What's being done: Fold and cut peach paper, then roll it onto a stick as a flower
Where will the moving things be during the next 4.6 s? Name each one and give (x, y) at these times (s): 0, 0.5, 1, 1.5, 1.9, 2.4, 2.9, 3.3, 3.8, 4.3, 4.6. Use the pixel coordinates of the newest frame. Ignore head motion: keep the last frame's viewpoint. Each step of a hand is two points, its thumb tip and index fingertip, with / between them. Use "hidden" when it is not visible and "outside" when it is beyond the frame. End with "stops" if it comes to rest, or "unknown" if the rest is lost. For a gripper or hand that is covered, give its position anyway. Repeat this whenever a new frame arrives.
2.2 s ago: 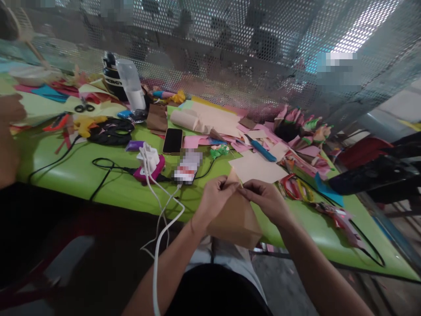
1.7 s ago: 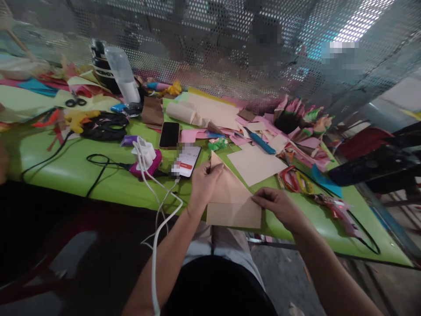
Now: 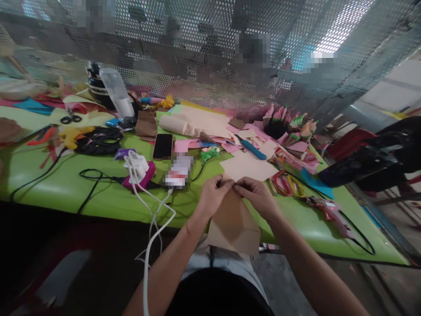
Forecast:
peach paper sheet: (232, 221) (232, 207) (238, 195) (233, 205) (233, 201) (232, 196) stops
left hand: (237, 182)/(231, 188) (224, 171)/(221, 177) (233, 183)/(225, 176) (219, 201)/(226, 184) (228, 219)/(227, 211) (218, 204)/(220, 188) (223, 204)/(232, 196) (247, 234)/(244, 205) (230, 230)/(235, 209) (231, 201)/(233, 186) (227, 202)/(230, 184)
right hand: (233, 187)/(232, 190) (249, 201)/(252, 207) (267, 204)/(260, 191) (263, 211)/(250, 205) (261, 209)/(252, 206) (254, 200)/(266, 209) (252, 200)/(258, 204) (257, 197)/(256, 191) (260, 221)/(249, 207) (256, 220)/(245, 206) (257, 220)/(246, 205)

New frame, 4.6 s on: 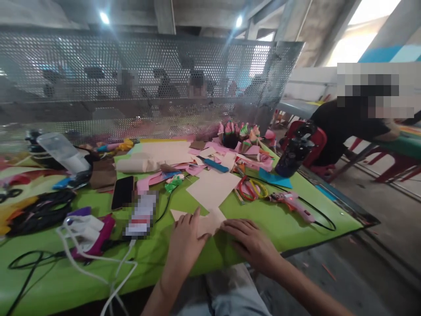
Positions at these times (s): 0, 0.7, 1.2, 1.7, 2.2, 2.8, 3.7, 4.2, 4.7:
peach paper sheet: (202, 222) (207, 226) (199, 226) (203, 233) (205, 233) (205, 234) (201, 236) stops
blue utility knife: (214, 164) (213, 164) (221, 161) (251, 208) (265, 236) (265, 243) (258, 258) (250, 262) (250, 266)
left hand: (202, 232)/(200, 211) (209, 237)/(206, 212) (211, 237)/(214, 218) (208, 252)/(220, 251) (216, 244)/(215, 249) (211, 238)/(215, 233) (229, 272)/(224, 238) (233, 268)/(225, 234) (207, 265)/(210, 237)
right hand: (234, 242)/(219, 229) (222, 171)/(219, 163) (232, 168)/(228, 162) (264, 217)/(248, 201) (281, 241)/(258, 229) (285, 246)/(257, 235) (271, 262)/(254, 249) (263, 270)/(246, 253) (262, 273)/(245, 254)

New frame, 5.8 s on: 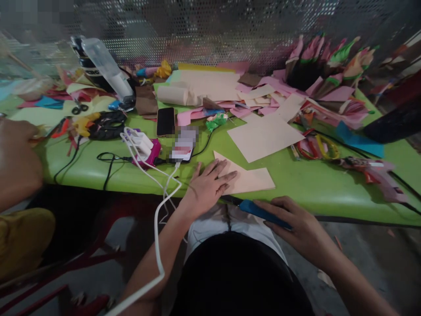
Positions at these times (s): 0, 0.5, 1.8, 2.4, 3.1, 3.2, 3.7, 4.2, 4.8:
peach paper sheet: (241, 177) (241, 176) (235, 148) (258, 123) (251, 119) (250, 121) (250, 125) (251, 172) (251, 170)
blue utility knife: (262, 213) (275, 135) (251, 107) stops
left hand: (225, 184)/(237, 173) (237, 186)/(241, 163) (238, 138)/(233, 141) (253, 131)/(243, 124) (239, 122)/(239, 125) (239, 121)/(239, 125) (242, 130)/(239, 129) (240, 188)/(245, 163) (237, 181)/(237, 180)
right hand: (268, 219)/(254, 203) (277, 143)/(274, 129) (283, 111)/(286, 100) (263, 123)/(277, 134) (272, 117)/(279, 131) (269, 120)/(283, 132) (282, 127)/(269, 107) (272, 174)/(257, 173) (276, 172)/(273, 177)

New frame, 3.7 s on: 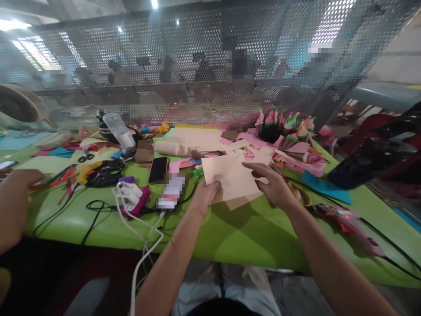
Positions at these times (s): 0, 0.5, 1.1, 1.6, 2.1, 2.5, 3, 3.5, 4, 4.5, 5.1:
peach paper sheet: (230, 177) (235, 223) (235, 220) stops
left hand: (223, 182)/(222, 180) (224, 242)/(227, 215) (222, 234)/(222, 232) (218, 230)/(217, 218) (218, 230)/(218, 225) (217, 228)/(219, 222) (218, 227)/(219, 221) (218, 227)/(219, 223) (233, 249)/(237, 227) (234, 256)/(234, 231) (217, 257)/(223, 234)
right hand: (256, 180)/(242, 164) (255, 226)/(240, 224) (258, 223)/(258, 229) (259, 220)/(248, 217) (256, 220)/(247, 217) (255, 221)/(246, 216) (255, 221)/(247, 215) (254, 220)/(247, 214) (253, 219)/(246, 213) (243, 258)/(235, 233) (264, 249)/(254, 231)

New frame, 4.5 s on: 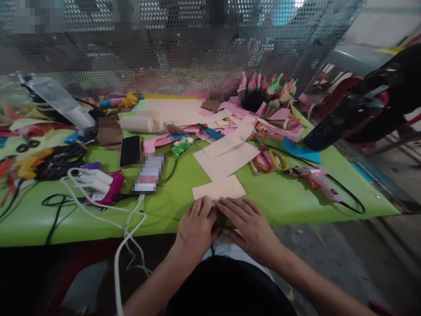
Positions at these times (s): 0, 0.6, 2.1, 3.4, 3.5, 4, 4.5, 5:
peach paper sheet: (218, 190) (219, 192) (236, 211) (227, 192) stops
left hand: (219, 225)/(218, 203) (202, 230)/(206, 209) (211, 231)/(223, 218) (206, 197)/(204, 182) (206, 197)/(204, 182) (204, 197)/(206, 186) (204, 196)/(208, 188) (205, 195)/(210, 187)
right hand: (226, 226)/(218, 206) (245, 214)/(236, 200) (245, 222)/(244, 219) (244, 194)/(241, 180) (243, 195)/(239, 191) (243, 195)/(238, 192) stops

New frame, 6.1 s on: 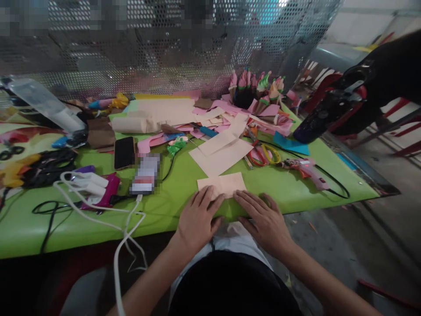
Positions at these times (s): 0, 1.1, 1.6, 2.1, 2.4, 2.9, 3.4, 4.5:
peach paper sheet: (222, 185) (221, 188) (219, 160) (218, 139) (218, 137) (213, 146) (213, 144) (213, 152)
left hand: (220, 216)/(224, 195) (204, 220)/(204, 193) (193, 168)/(189, 155) (196, 136)/(190, 126) (201, 137)/(196, 134) (195, 140)/(193, 139) (192, 139)/(189, 136) (196, 142)/(193, 139)
right hand: (239, 216)/(231, 196) (232, 189)/(226, 168) (236, 169)/(235, 170) (234, 134)/(233, 138) (235, 130)/(234, 129) (227, 138)/(227, 133) (229, 138)/(231, 136) (235, 145)/(223, 133)

